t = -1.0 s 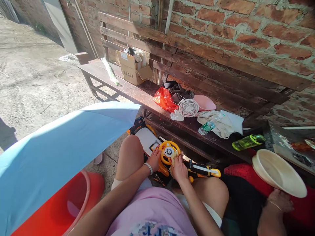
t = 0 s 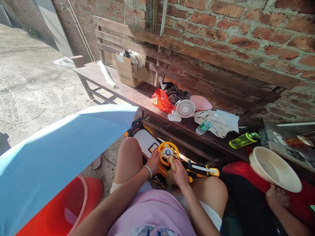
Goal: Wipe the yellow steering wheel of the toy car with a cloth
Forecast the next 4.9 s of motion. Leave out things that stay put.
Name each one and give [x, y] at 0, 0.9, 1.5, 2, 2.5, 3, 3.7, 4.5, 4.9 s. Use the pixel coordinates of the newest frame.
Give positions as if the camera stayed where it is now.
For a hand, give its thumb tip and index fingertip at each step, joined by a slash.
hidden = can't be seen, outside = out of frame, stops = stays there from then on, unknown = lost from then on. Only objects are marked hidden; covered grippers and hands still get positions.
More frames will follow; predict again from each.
yellowish cleaning cloth: [171, 164] [164, 149] [169, 158] [164, 152] [169, 161] [167, 162] [166, 164] [171, 163] [166, 165]
right hand: [174, 167]/[171, 159] [167, 157]/[162, 149] [168, 165]/[166, 160] [166, 156]/[161, 147] [170, 153]/[169, 150] [167, 169]/[164, 164] [169, 169]/[164, 161] [171, 154]/[170, 150] [167, 172]/[166, 163]

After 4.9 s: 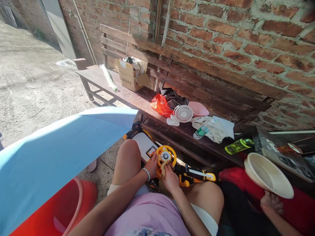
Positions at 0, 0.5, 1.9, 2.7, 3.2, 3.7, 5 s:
yellowish cleaning cloth: [164, 168] [160, 157] [165, 169] [159, 162] [170, 165] [163, 161] [160, 159]
right hand: [164, 176]/[164, 167] [162, 165]/[158, 156] [166, 176]/[163, 166] [158, 170]/[159, 163] [170, 158]/[169, 154] [163, 152]/[160, 147] [161, 165]/[158, 159]

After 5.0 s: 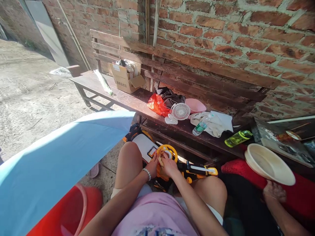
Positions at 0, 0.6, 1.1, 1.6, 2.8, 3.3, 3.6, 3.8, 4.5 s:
yellowish cleaning cloth: [161, 159] [167, 170] [168, 169] [162, 153] [166, 171] [167, 169] [169, 168] [169, 166] [165, 164]
right hand: [162, 165]/[159, 159] [170, 177]/[166, 168] [169, 171]/[167, 165] [165, 161]/[159, 152] [168, 168]/[165, 162] [170, 175]/[166, 165] [171, 170]/[167, 160] [170, 167]/[168, 158] [166, 174]/[163, 164]

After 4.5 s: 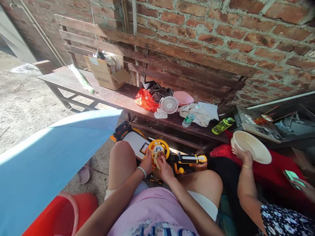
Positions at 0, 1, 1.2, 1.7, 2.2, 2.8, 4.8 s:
yellowish cleaning cloth: [157, 159] [165, 162] [164, 161] [163, 160] [159, 159] [152, 147] [151, 151]
left hand: [154, 166]/[151, 148] [156, 147]/[154, 146] [154, 147]/[153, 148] [152, 144]/[152, 146] [150, 145]/[148, 145] [149, 155]/[143, 146] [149, 159]/[145, 145]
right hand: [159, 169]/[156, 160] [166, 166]/[164, 156] [167, 165]/[164, 155] [166, 164]/[164, 153] [163, 161]/[160, 151] [155, 150]/[152, 144] [155, 160]/[149, 155]

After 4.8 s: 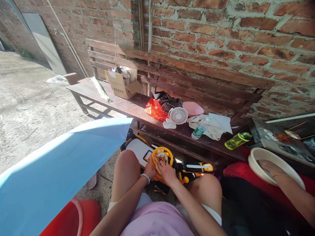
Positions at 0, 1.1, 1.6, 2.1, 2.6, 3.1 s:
yellowish cleaning cloth: [159, 161] [153, 155] [168, 161] [163, 172] [156, 165] [166, 172]
right hand: [163, 172]/[157, 166] [154, 158]/[149, 154] [171, 161]/[169, 159] [162, 175]/[160, 169] [160, 173]/[156, 165] [171, 176]/[166, 169]

